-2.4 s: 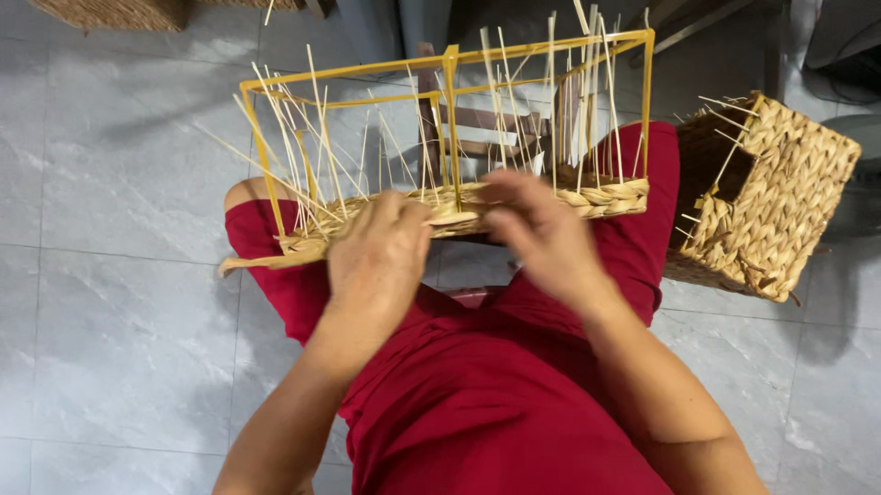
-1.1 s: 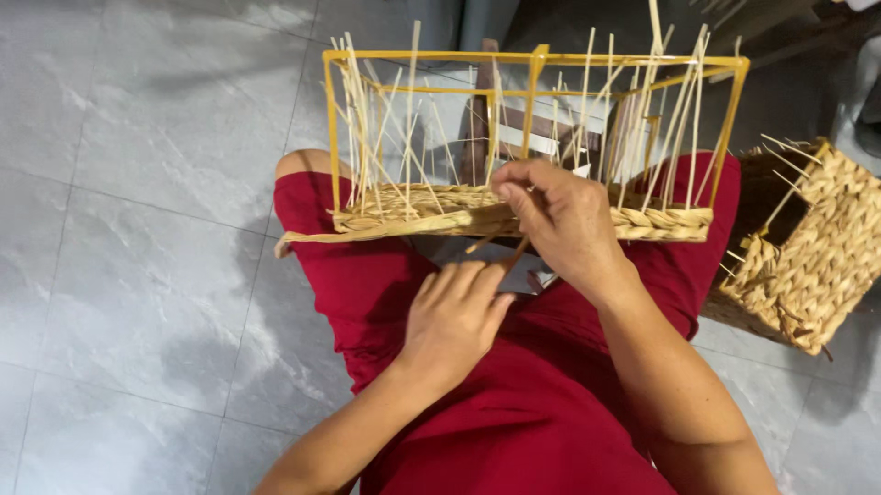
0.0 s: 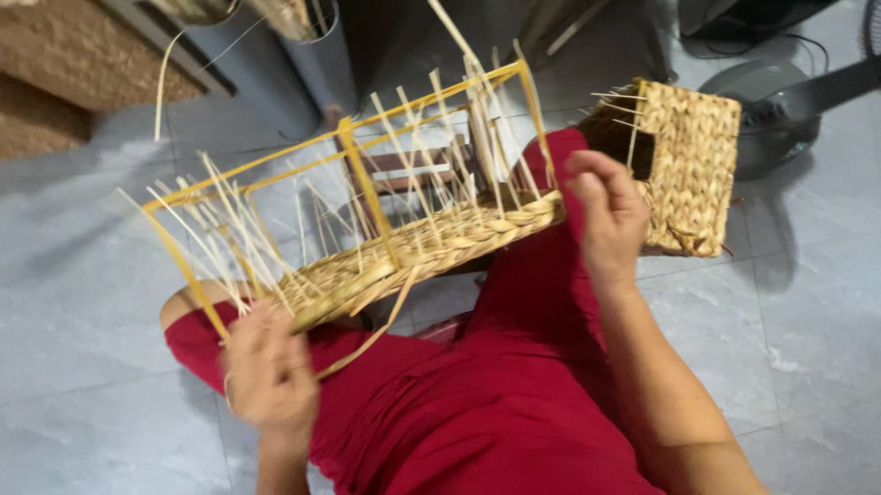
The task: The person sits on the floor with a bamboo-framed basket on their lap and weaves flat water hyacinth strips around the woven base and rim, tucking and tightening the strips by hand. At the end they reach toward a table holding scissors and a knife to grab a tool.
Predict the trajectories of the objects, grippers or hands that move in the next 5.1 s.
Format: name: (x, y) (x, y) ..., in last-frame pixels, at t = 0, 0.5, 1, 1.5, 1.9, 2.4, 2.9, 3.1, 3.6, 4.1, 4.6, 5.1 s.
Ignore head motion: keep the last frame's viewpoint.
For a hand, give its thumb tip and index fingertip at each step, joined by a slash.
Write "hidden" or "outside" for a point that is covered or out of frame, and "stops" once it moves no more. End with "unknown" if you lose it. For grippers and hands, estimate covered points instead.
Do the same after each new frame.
partly woven basket with yellow frame: (372, 227) (354, 215) (356, 216) (455, 186) (488, 145) (449, 126) (100, 160) (80, 204) outside (17, 124) (33, 128) (9, 115)
small dark red wooden stool: (410, 179) (410, 179) (410, 179) (410, 179) (410, 179) (410, 179) (410, 179) (410, 179) (410, 179) (410, 179) (415, 200) (418, 203)
left hand: (294, 328)/(280, 311) (182, 325)/(211, 296) (202, 325)/(218, 312) (289, 333)/(276, 324) (356, 317)/(348, 314) (409, 310)/(402, 294) (332, 250)/(342, 242) (321, 240)/(329, 234) (223, 195)/(235, 183) (259, 201)/(254, 202) (76, 164)/(100, 162) (52, 99)/(68, 108)
right hand: (575, 177)/(571, 157) (519, 180)/(527, 144) (528, 180)/(512, 163) (657, 252)/(649, 230) (724, 224)/(735, 209) (648, 169)/(646, 173) (159, 163)/(151, 165) (81, 177)/(75, 196) (55, 143)/(47, 145) (147, 127)/(99, 119) (452, 170)/(440, 169) (432, 236)/(427, 231)

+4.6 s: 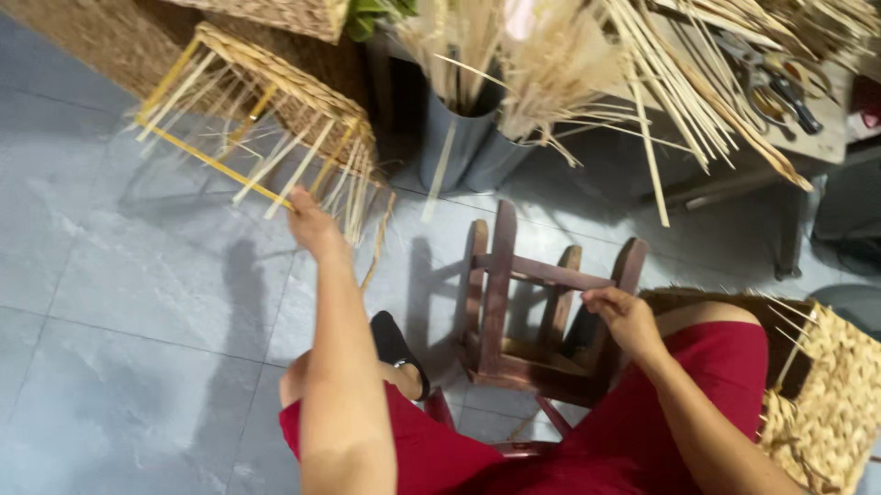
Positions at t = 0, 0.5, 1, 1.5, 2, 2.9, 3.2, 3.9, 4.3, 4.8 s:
small dark red wooden stool: (548, 313) (547, 317) (538, 315) (540, 325) (525, 305) (543, 297) (549, 285) (549, 285) (549, 285) (529, 285)
left hand: (281, 171)/(291, 168) (297, 116)/(292, 117) (434, 250)/(413, 226) (390, 286)/(388, 269) (456, 279)/(439, 255) (528, 419)/(526, 408) (533, 406)/(534, 398) (555, 418)/(574, 416) (542, 281)/(548, 265) (482, 257)/(457, 218)
right hand: (585, 294)/(573, 287) (540, 345)/(534, 337) (505, 404)/(501, 343) (503, 339)/(511, 295) (579, 266)/(556, 257) (592, 269)/(588, 254) (569, 295)/(541, 279) (591, 236)/(579, 231) (614, 238)/(612, 231) (800, 110)/(795, 100)

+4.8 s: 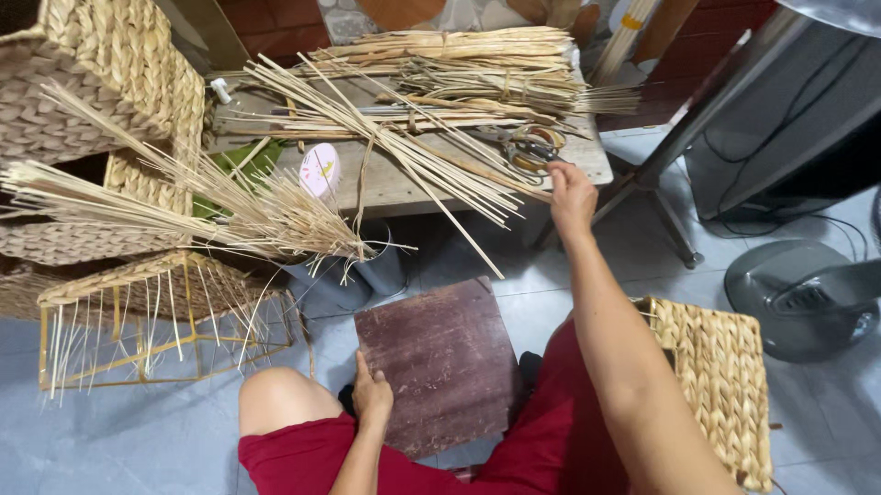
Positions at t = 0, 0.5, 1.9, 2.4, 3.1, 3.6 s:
black-handled knife: (534, 150) (536, 151) (502, 152) (497, 142) (519, 149) (510, 151)
long thin pale stick: (447, 127) (447, 127) (447, 127) (409, 98) (476, 138) (449, 120)
left hand: (381, 360)/(351, 333) (379, 368)/(351, 334) (283, 355)/(274, 357) (290, 355)/(289, 354) (292, 351)/(291, 353) (293, 348)/(291, 349)
right hand: (553, 161)/(549, 155) (558, 148)/(568, 140) (491, 160)/(497, 152) (489, 147)/(503, 138) (497, 170)/(503, 171) (501, 158)/(511, 149)

